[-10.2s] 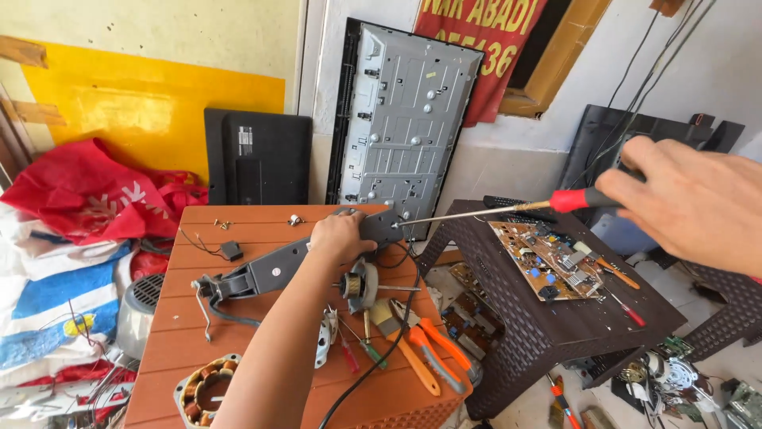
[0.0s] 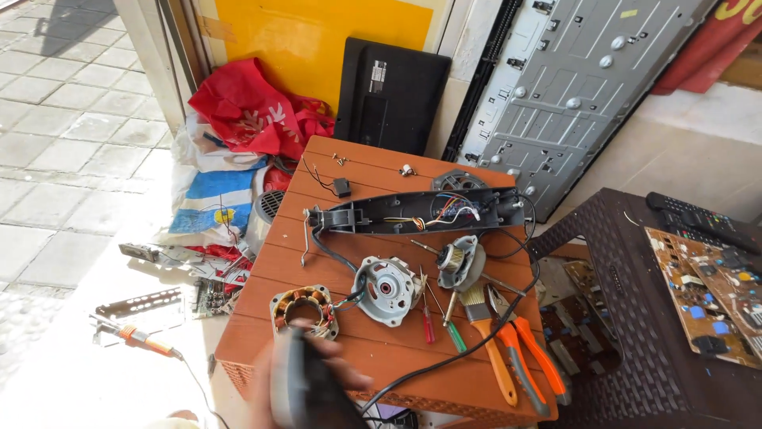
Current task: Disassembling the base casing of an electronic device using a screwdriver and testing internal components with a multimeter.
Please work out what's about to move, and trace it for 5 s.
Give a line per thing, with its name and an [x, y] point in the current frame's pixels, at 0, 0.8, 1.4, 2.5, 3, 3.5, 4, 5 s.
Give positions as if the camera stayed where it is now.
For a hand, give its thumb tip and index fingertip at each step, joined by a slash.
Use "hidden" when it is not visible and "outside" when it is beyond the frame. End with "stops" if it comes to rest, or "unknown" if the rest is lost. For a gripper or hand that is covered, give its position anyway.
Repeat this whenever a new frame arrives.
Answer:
dark plastic casing cover: [305, 384] [559, 403] hidden [541, 428] [541, 428] [541, 428] hidden hidden
red multimeter probe: hidden hidden outside outside outside outside [568, 403] [467, 201]
black multimeter probe: hidden hidden outside outside outside outside [255, 414] [250, 299]
left hand: [273, 356]/[309, 326] outside outside outside outside outside [273, 417]/[286, 383] [261, 292]/[270, 282]

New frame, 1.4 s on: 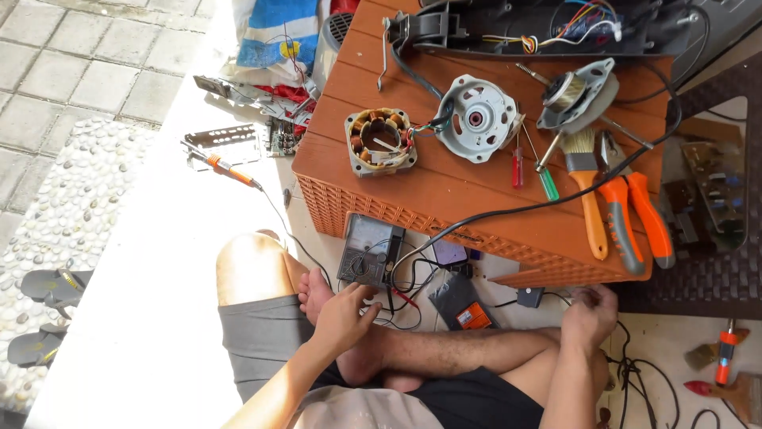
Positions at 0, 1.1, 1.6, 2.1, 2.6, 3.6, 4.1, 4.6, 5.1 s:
red multimeter probe: [405, 298] [445, 310] [500, 339] [470, 346] outside outside outside [636, 5] [638, 7]
black multimeter probe: [371, 306] [358, 289] [418, 304] [398, 278] [350, 216] [336, 111] [341, 113] [324, 146] [390, 159]
left hand: [379, 304]/[376, 296] [364, 303]/[365, 309] [332, 287]/[332, 296] [408, 325]/[434, 317] [368, 221]/[381, 191] [348, 105]/[357, 96] [353, 107]/[363, 96] [340, 141]/[354, 138] [398, 165]/[400, 155]
right hand: [588, 298]/[586, 285] [446, 312]/[440, 305] [482, 346]/[472, 314] [439, 339]/[437, 335] [755, 227]/[756, 172] outside/[624, 2] outside/[624, 2] outside/[634, 4] [632, 4]/[633, 5]

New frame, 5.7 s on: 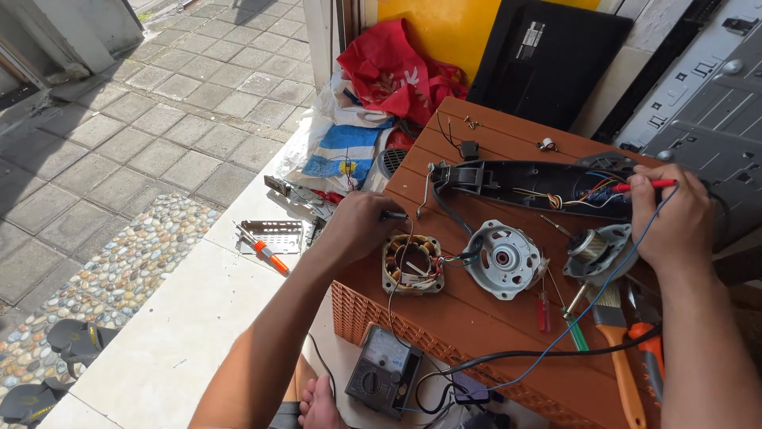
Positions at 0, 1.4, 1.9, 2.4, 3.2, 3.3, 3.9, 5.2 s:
black multimeter probe: [394, 216] [392, 297] [393, 296] [394, 292] [374, 300] [368, 297] hidden [421, 275]
copper-wound motor stator: [413, 263] [413, 263] [413, 263] [413, 263] [421, 264] [421, 265] [424, 266] [429, 266]
left hand: [407, 223]/[406, 216] [421, 293]/[411, 284] [417, 292]/[410, 283] [417, 287]/[409, 279] [361, 308]/[404, 284] [345, 317]/[392, 274] [392, 277]/[420, 248] [442, 266]/[433, 273]
right hand: [639, 177]/[642, 177] [652, 170]/[643, 168] [647, 171]/[643, 166] [650, 173]/[643, 167] [644, 174]/[645, 171] [645, 173]/[646, 171] [645, 176]/[648, 177] [656, 174]/[645, 172]

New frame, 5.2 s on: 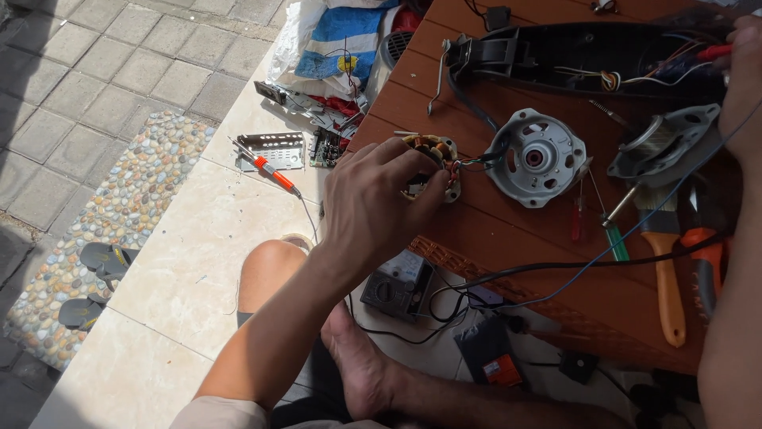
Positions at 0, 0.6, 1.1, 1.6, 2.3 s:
red multimeter probe: [722, 50] [726, 52] [753, 44] stops
black multimeter probe: [419, 179] [417, 178] [407, 177] [402, 176] [400, 182]
left hand: [445, 167]/[435, 176] [442, 166]/[432, 173] [433, 166]/[425, 171] [427, 166]/[418, 169] [426, 172]/[419, 172]

